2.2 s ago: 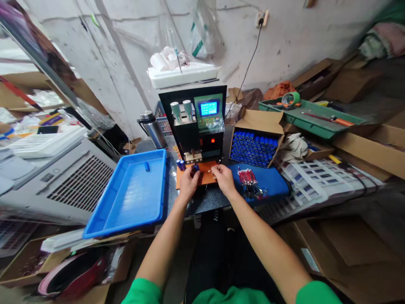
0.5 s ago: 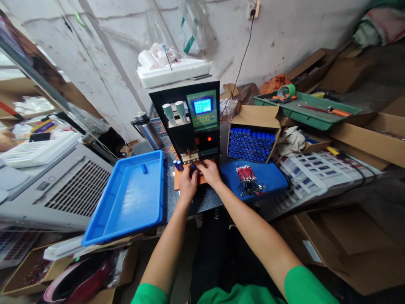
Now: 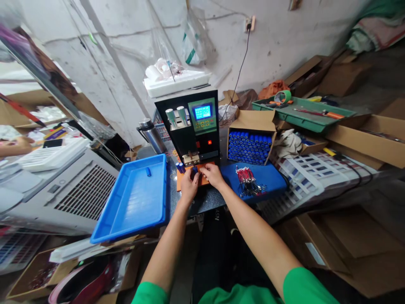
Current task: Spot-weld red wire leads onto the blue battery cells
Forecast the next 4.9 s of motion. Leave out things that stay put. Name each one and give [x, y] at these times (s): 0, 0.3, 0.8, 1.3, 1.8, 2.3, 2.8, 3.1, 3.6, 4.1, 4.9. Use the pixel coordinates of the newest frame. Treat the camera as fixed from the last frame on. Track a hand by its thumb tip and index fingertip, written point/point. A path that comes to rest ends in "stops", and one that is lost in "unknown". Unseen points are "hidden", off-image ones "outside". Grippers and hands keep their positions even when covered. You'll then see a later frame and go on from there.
left hand: [198, 173]/[198, 170] [198, 176]/[195, 168] [197, 180]/[197, 183] [196, 175]/[197, 176] [200, 180]/[200, 168] [199, 171]/[198, 174] [198, 172]/[199, 170] [197, 173]/[197, 168] [197, 172]/[197, 167] [197, 172]/[197, 168] [197, 171]/[197, 164]
right hand: [200, 168]/[204, 173] [202, 167]/[205, 172] [202, 166]/[205, 171] [199, 171]/[201, 174] [204, 164]/[207, 169] [204, 164]/[207, 168] [203, 164]/[206, 169] [198, 163]/[200, 167] stops

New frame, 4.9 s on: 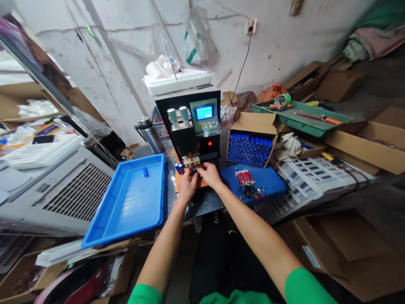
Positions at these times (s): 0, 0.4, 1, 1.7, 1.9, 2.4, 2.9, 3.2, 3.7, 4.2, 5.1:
blue battery cell: [178, 168] [178, 168] [178, 168] [178, 168] [178, 168] [178, 168] [178, 168] [178, 168] [178, 168] [178, 168] [170, 178]
red wire lead: hidden hidden hidden hidden hidden hidden [238, 155] [236, 160] [216, 182] [209, 191] [217, 195]
left hand: [197, 172]/[196, 166] [200, 176]/[199, 171] [250, 138]/[253, 132] [244, 153]/[248, 141] [227, 183]/[228, 179] [220, 191]/[223, 189] [219, 191]/[222, 188] [218, 190]/[219, 186] [218, 188]/[219, 190] [209, 195]/[208, 199] [175, 176]/[174, 170]
right hand: [197, 167]/[198, 170] [250, 156]/[251, 159] [262, 162]/[260, 166] [265, 162]/[263, 167] [263, 162]/[261, 165] [233, 165]/[235, 165] [238, 151]/[238, 153] [241, 155]/[240, 157] [219, 175]/[219, 178] [208, 193]/[210, 195] [218, 191]/[220, 195]

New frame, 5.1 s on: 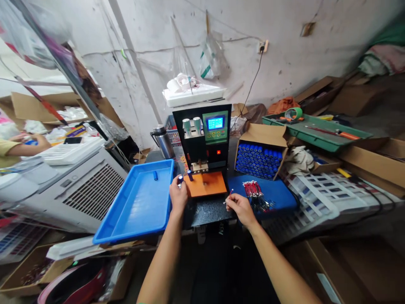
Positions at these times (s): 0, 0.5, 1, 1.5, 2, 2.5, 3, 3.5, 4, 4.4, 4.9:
blue battery cell: [180, 182] [202, 178] [202, 178] [202, 178] [202, 178] [203, 178] [204, 178] [205, 178] [206, 178] [205, 177] [207, 184]
red wire lead: [225, 203] [215, 179] [206, 174] [206, 174] [206, 173] [206, 175] [208, 176] [211, 175] [208, 183] [208, 183] [213, 179]
left hand: [185, 181]/[184, 175] [206, 179]/[205, 175] [205, 180]/[206, 174] [205, 180]/[205, 174] [205, 180]/[206, 175] [205, 179]/[205, 173] [202, 180]/[202, 175] [205, 193]/[206, 193] [206, 188]/[206, 190] [206, 184]/[207, 186] [209, 187]/[210, 177]
right hand: [226, 199]/[228, 203] [215, 176]/[217, 179] [207, 172]/[208, 176] [206, 172]/[206, 175] [206, 172]/[206, 176] [207, 175]/[209, 179] [208, 175]/[211, 180] [211, 174]/[213, 178] [209, 180]/[210, 181] [208, 181]/[210, 182] [215, 175]/[215, 179]

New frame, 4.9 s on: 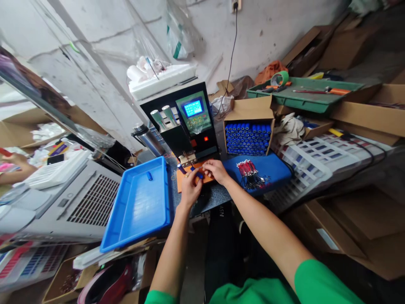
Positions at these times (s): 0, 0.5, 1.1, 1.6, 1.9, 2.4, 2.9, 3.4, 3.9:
blue battery cell: [199, 175] [190, 171] stops
red wire lead: [202, 170] [202, 170] [202, 170] [196, 166] [195, 165] [194, 166] [194, 165] [194, 166] hidden
left hand: [201, 178]/[200, 168] [195, 172]/[195, 170] stops
right hand: [203, 165]/[204, 169] [202, 163]/[205, 167] [201, 164]/[203, 166] [196, 164]/[198, 167] [194, 164]/[197, 168] [193, 165]/[196, 167] [194, 165]/[196, 167] [193, 165]/[197, 167] [209, 158]/[212, 163]

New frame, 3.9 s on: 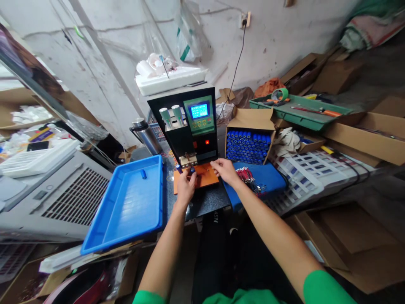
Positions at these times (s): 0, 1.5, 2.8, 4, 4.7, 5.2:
red wire lead: hidden hidden [237, 169] [237, 162] [209, 181] [213, 178]
left hand: [196, 171]/[195, 168] [249, 135]/[256, 124] [217, 189]/[219, 186] [223, 183]/[222, 179] [209, 180]/[208, 184] [181, 171]/[174, 167]
right hand: [210, 162]/[213, 167] [259, 156]/[258, 162] [238, 165]/[238, 167] [236, 154]/[238, 161] [209, 176]/[210, 178] [213, 176]/[215, 179]

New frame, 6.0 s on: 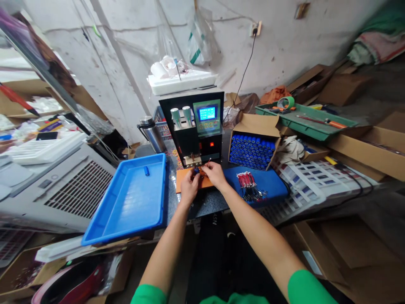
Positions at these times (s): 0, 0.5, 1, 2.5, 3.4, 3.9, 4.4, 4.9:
red wire lead: [201, 168] [198, 167] [198, 168] [200, 171] [203, 170] [201, 177] [200, 177] [204, 173]
left hand: [200, 173]/[199, 168] [198, 173]/[198, 168] [198, 173]/[199, 169] [201, 173]/[199, 169] [197, 182]/[197, 183] [202, 177]/[200, 180] [198, 182]/[198, 177] [202, 182]/[201, 173]
right hand: [202, 166]/[202, 170] [198, 166]/[199, 170] [198, 166]/[199, 171] [201, 170]/[205, 175] [203, 170]/[208, 176] [202, 176]/[202, 178] [204, 173]/[205, 176] [206, 171]/[208, 175]

